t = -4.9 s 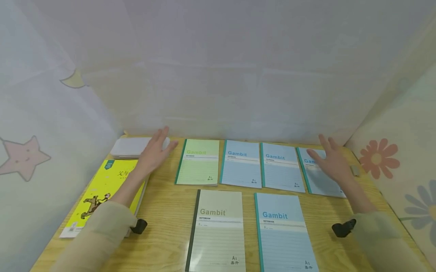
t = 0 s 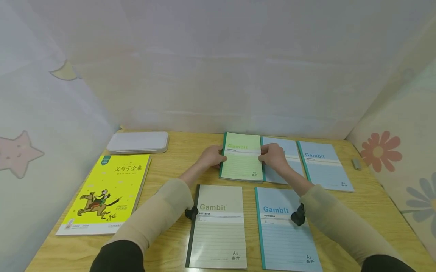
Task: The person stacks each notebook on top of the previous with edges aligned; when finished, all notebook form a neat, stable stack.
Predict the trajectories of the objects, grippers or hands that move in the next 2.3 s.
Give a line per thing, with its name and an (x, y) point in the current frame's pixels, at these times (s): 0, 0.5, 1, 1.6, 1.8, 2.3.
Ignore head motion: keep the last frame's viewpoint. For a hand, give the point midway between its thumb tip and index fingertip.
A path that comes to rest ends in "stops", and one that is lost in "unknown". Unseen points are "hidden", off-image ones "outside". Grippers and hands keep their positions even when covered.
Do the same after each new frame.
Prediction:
right hand: (257, 158) (253, 155) (252, 151) stops

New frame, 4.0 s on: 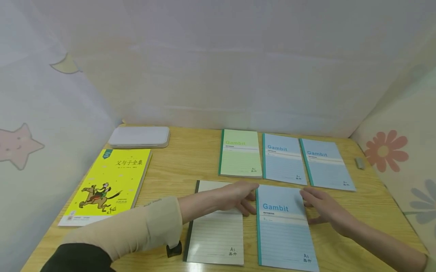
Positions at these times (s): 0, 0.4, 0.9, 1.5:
blue Gambit notebook: (284, 224) (283, 221) (281, 204) hidden
right hand: (296, 190) (297, 195) (296, 181) unknown

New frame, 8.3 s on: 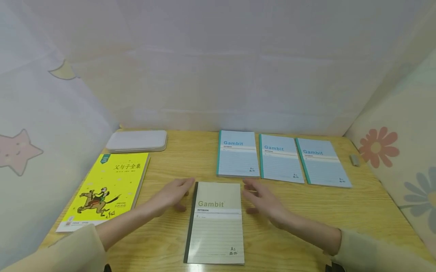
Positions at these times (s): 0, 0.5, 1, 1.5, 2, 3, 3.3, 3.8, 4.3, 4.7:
beige Gambit notebook with black spine: (216, 220) (215, 220) (215, 214) (218, 191) (230, 157) (240, 145) (239, 147) stops
left hand: (187, 181) (193, 191) (191, 194) (192, 171) (202, 142) (214, 136) (215, 140) (215, 144) (215, 147) (214, 148)
right hand: (237, 185) (235, 192) (232, 193) (239, 177) (248, 149) (253, 140) (252, 142) (251, 145) stops

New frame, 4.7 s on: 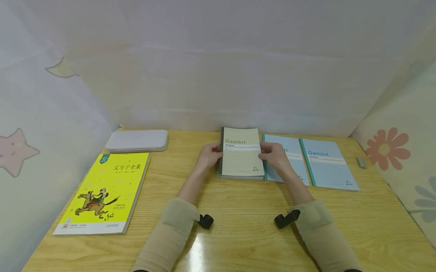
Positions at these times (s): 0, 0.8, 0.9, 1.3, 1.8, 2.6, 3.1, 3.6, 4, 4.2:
left hand: (216, 148) (216, 149) (216, 149) (216, 149) (216, 149) (216, 149) (216, 149) (216, 141) (248, 135) (259, 136)
right hand: (254, 148) (253, 150) (253, 150) (252, 150) (253, 151) (253, 152) (252, 156) (260, 145) (281, 141) (291, 142)

